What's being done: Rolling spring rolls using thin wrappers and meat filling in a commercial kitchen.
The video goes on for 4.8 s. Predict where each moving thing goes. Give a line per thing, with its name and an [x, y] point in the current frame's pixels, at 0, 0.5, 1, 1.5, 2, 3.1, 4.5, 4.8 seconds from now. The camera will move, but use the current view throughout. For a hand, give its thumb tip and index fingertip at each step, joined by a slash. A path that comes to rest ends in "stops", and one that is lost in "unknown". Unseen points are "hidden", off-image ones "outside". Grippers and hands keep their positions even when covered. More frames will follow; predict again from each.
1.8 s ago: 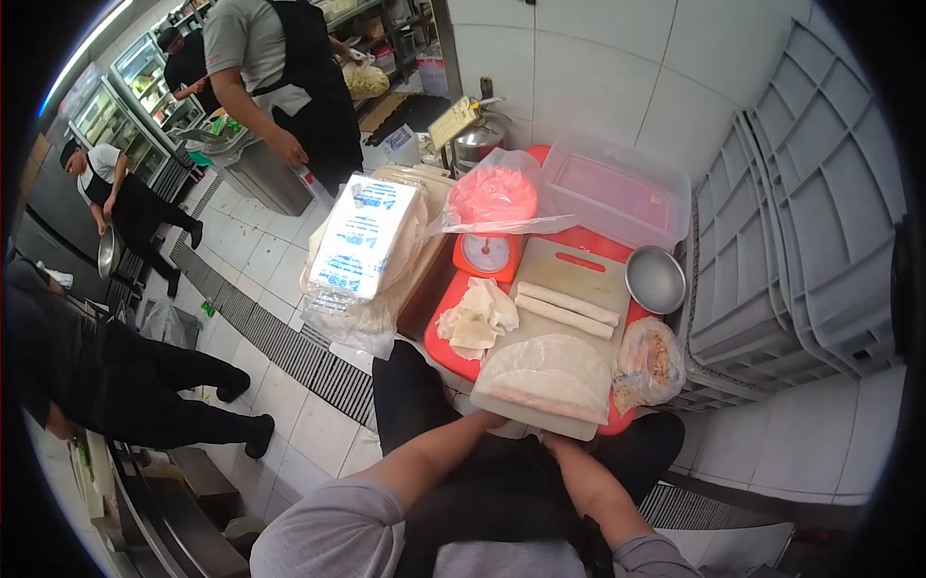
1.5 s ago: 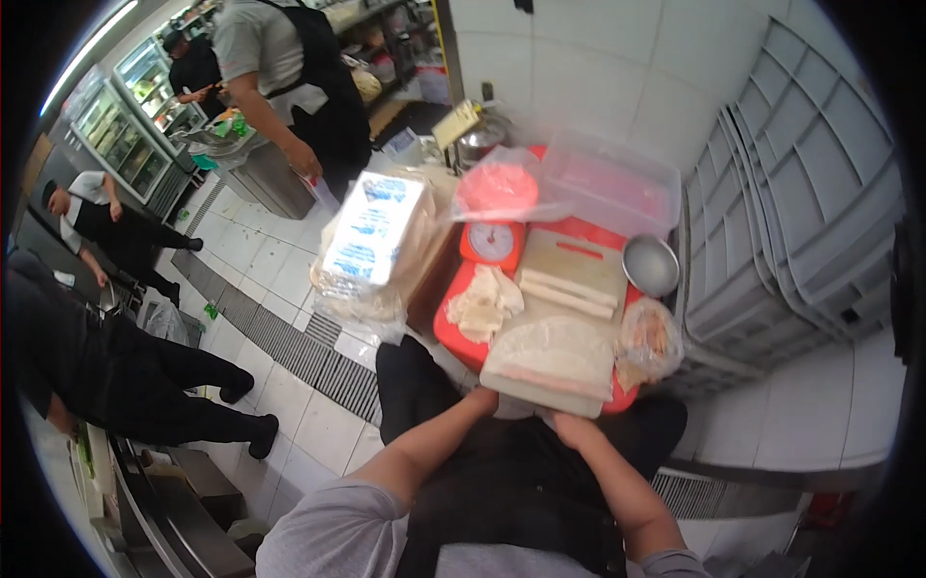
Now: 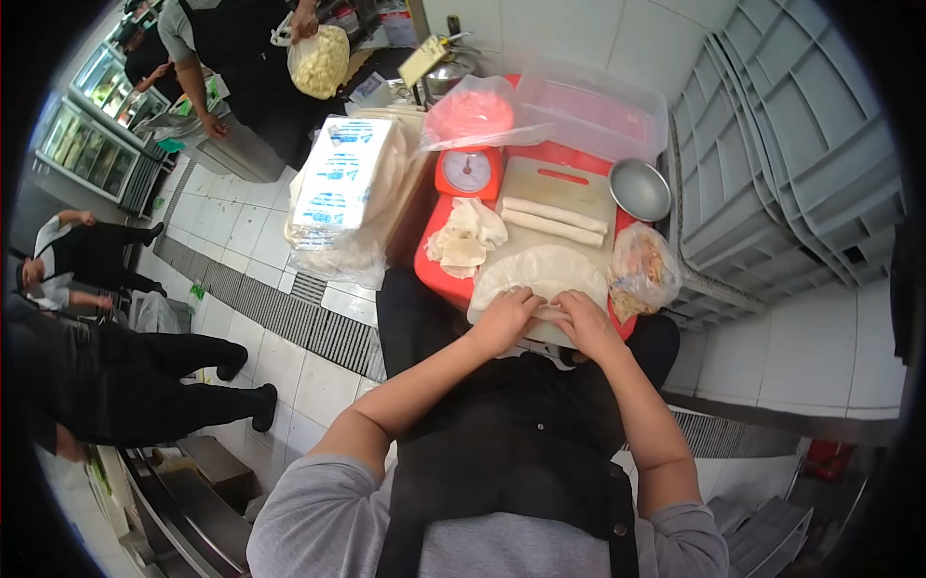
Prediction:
spring roll wrapper with meat filling: [544, 289] [546, 284] [545, 280] [541, 277] [539, 271] [539, 279] [542, 279] [541, 286]
left hand: [536, 324]/[542, 305] [541, 315]/[553, 302] [528, 305]/[540, 292] [528, 298]/[537, 284] [528, 290]/[536, 276] [522, 293]/[532, 276] [532, 288]/[539, 275] [522, 296]/[537, 279]
right hand: [557, 319]/[556, 303] [563, 307]/[565, 295] [557, 302]/[558, 292] [553, 297]/[551, 286] [551, 289]/[546, 275] [548, 292]/[547, 280] [557, 287]/[552, 272] [556, 296]/[550, 283]

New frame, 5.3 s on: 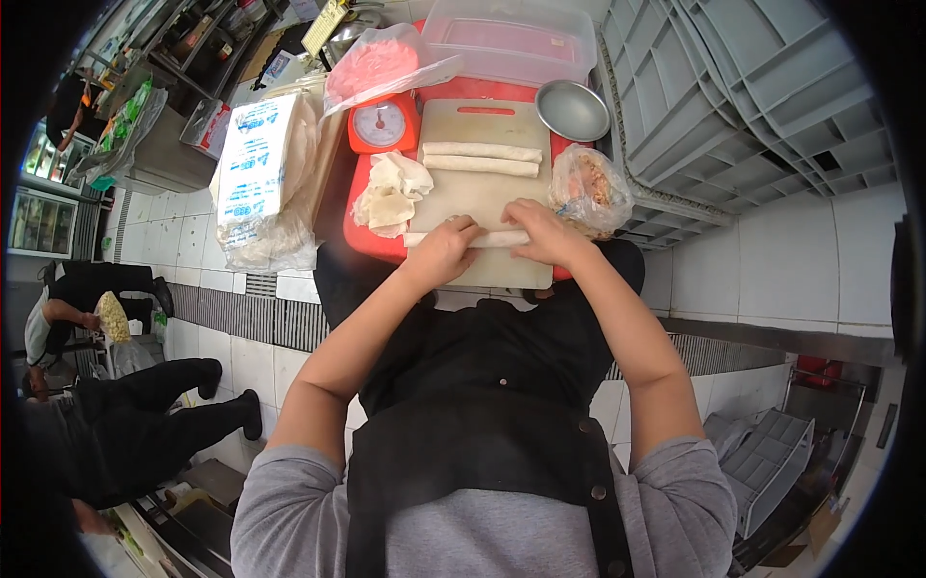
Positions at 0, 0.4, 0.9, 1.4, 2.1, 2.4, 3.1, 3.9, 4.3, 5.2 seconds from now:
spring roll wrapper with meat filling: [482, 238] [476, 235] [508, 188] [421, 175] [454, 143] [432, 128] [433, 128] [433, 135] [439, 133] [445, 134]
left hand: [477, 255]/[484, 234] [527, 248]/[520, 228] [539, 190]/[528, 180] [461, 151]/[449, 165] [488, 119]/[466, 109] [482, 113]/[460, 111] [487, 125]/[465, 131] [472, 124]/[447, 130] [482, 118]/[456, 126] [489, 120]/[464, 129]
right hand: [516, 243]/[510, 228] [526, 248]/[524, 209] [589, 91]/[582, 73] [587, 99]/[576, 88] [494, 169]/[484, 98] [432, 224]/[454, 112] [419, 245]/[459, 121] [462, 228]/[470, 136] [459, 210]/[470, 130] [454, 212]/[472, 136]

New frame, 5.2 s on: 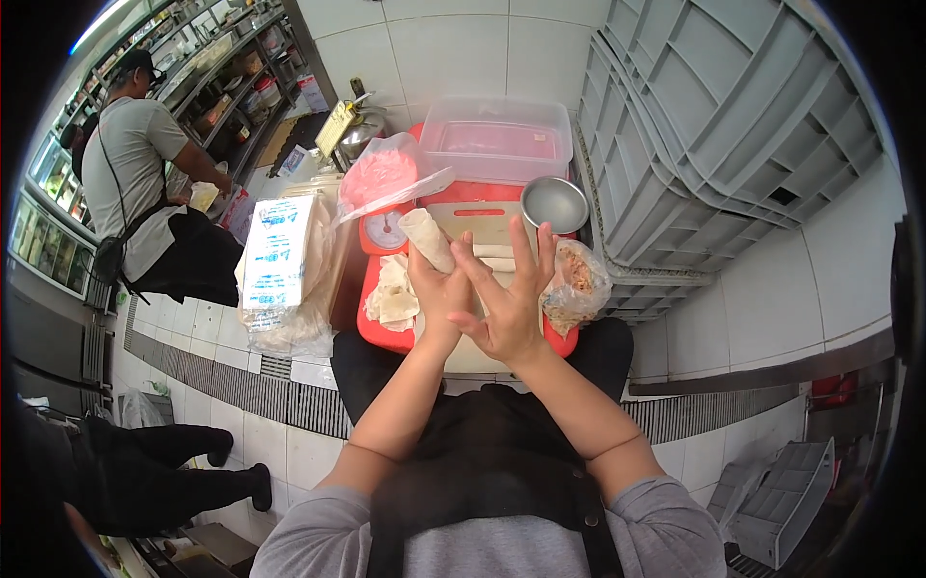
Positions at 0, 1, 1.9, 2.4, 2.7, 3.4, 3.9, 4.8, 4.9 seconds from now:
spring roll wrapper with meat filling: [437, 247] [450, 268] [448, 281] [445, 293] [465, 268] [477, 269] [458, 272] hidden hidden
left hand: [471, 233]/[452, 242] [369, 285]/[460, 240] [480, 270]/[469, 283] [486, 292]/[461, 301] [498, 266]/[482, 271] [500, 271]/[486, 260] [484, 268]/[477, 265] [482, 263]/[467, 281] [484, 267]/[468, 283]
right hand: [445, 313]/[457, 250] [446, 345]/[449, 276] [538, 172]/[539, 157] [566, 203]/[554, 199] [570, 206]/[565, 203] [476, 283]/[482, 271] [458, 288]/[466, 281] [462, 306]/[463, 296] [464, 309]/[464, 298]

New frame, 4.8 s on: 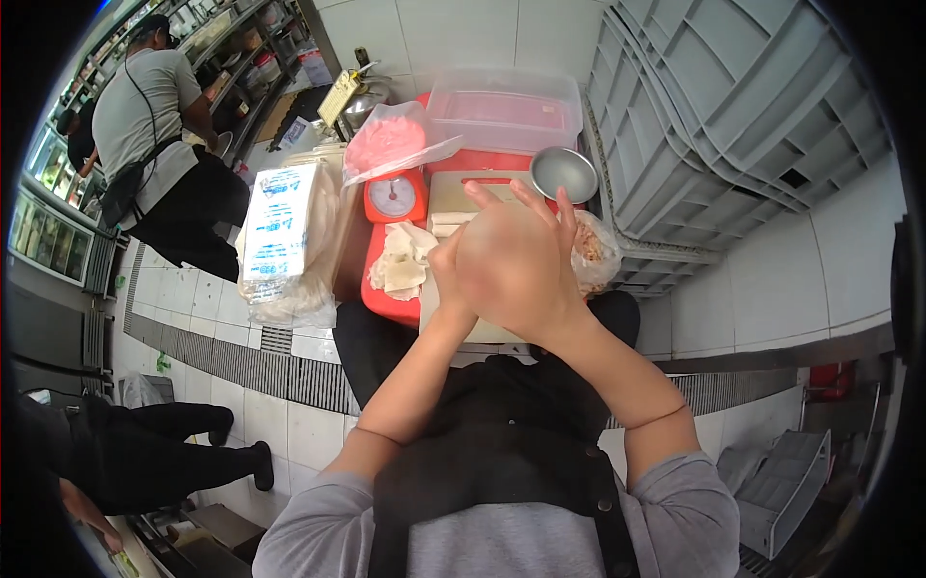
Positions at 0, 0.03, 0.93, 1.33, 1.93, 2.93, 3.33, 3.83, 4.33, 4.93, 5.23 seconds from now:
spring roll wrapper with meat filling: hidden hidden [506, 275] [510, 277] [504, 278] [505, 267] [496, 260] [500, 249] [496, 243] [499, 234] [484, 228]
left hand: [496, 228]/[480, 246] [498, 232]/[481, 249] [541, 286]/[525, 293] [537, 293]/[532, 291] [535, 288]/[529, 287] [534, 269]/[536, 260] [523, 260]/[523, 253] [538, 267]/[513, 239] [532, 258]/[476, 184] [538, 254]/[467, 181] [532, 267]/[419, 214]
right hand: [478, 270]/[479, 259] [479, 273]/[480, 261] [526, 265]/[518, 260] [518, 275]/[522, 268] [514, 270]/[529, 266] [516, 265]/[521, 265] [527, 270]/[512, 260] [546, 258]/[525, 220] [518, 266]/[513, 200] [502, 245]/[489, 206] [488, 226]/[475, 205]

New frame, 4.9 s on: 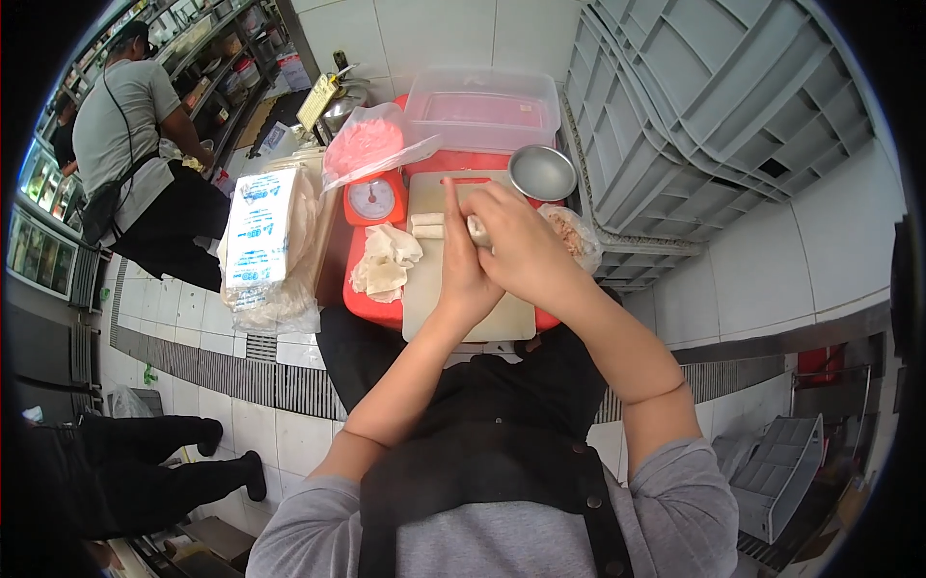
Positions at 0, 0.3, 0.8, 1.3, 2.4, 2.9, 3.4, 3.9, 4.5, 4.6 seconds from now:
spring roll wrapper with meat filling: [477, 231] [461, 225] [480, 223] [451, 277] [482, 243] [484, 259] [484, 263] [483, 257] [490, 263] [486, 266]
left hand: [517, 250]/[444, 180] [511, 263]/[397, 214] [473, 214]/[461, 193] [478, 252]/[468, 285] [501, 240]/[497, 241] [502, 254]/[498, 253] [503, 249]/[492, 268] [505, 245]/[493, 269] [520, 262]/[514, 268] [517, 262]/[512, 271]
right hand: [480, 242]/[467, 204] [465, 224]/[452, 203] [553, 253]/[548, 232] [531, 167]/[529, 150] [494, 243]/[490, 240] [493, 266]/[493, 258] [491, 280]/[487, 266] [496, 276]/[489, 258] [502, 263]/[501, 255] [501, 268]/[499, 262]

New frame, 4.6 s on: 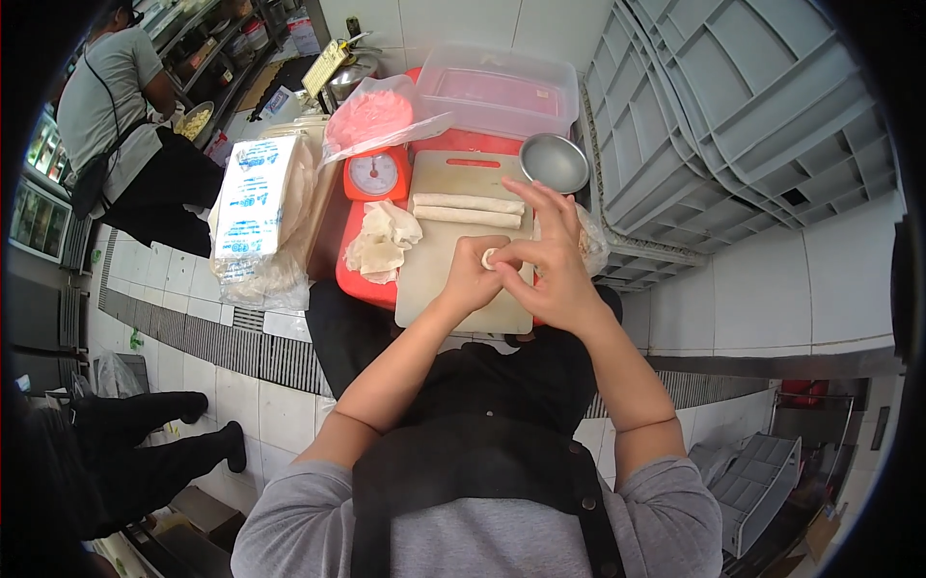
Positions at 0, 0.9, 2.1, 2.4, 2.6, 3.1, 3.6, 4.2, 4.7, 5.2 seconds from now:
spring roll wrapper with meat filling: [491, 259] [501, 263] [496, 260] [486, 254] [475, 253] [456, 267] [457, 235] [463, 229] stops
left hand: [524, 256]/[517, 264] [532, 270]/[530, 274] [523, 249]/[503, 265] [523, 255]/[498, 256] [494, 246]/[473, 217] [407, 243]/[399, 232] [420, 241]/[398, 213] [435, 233]/[396, 206] stops
right hand: [507, 264]/[507, 257] [528, 266]/[521, 266] [526, 265]/[511, 265] [545, 252]/[537, 218] [489, 297]/[488, 250] [487, 275]/[490, 263] [509, 257]/[524, 228] [506, 254]/[515, 224] [492, 239]/[488, 226] [467, 270]/[474, 234]

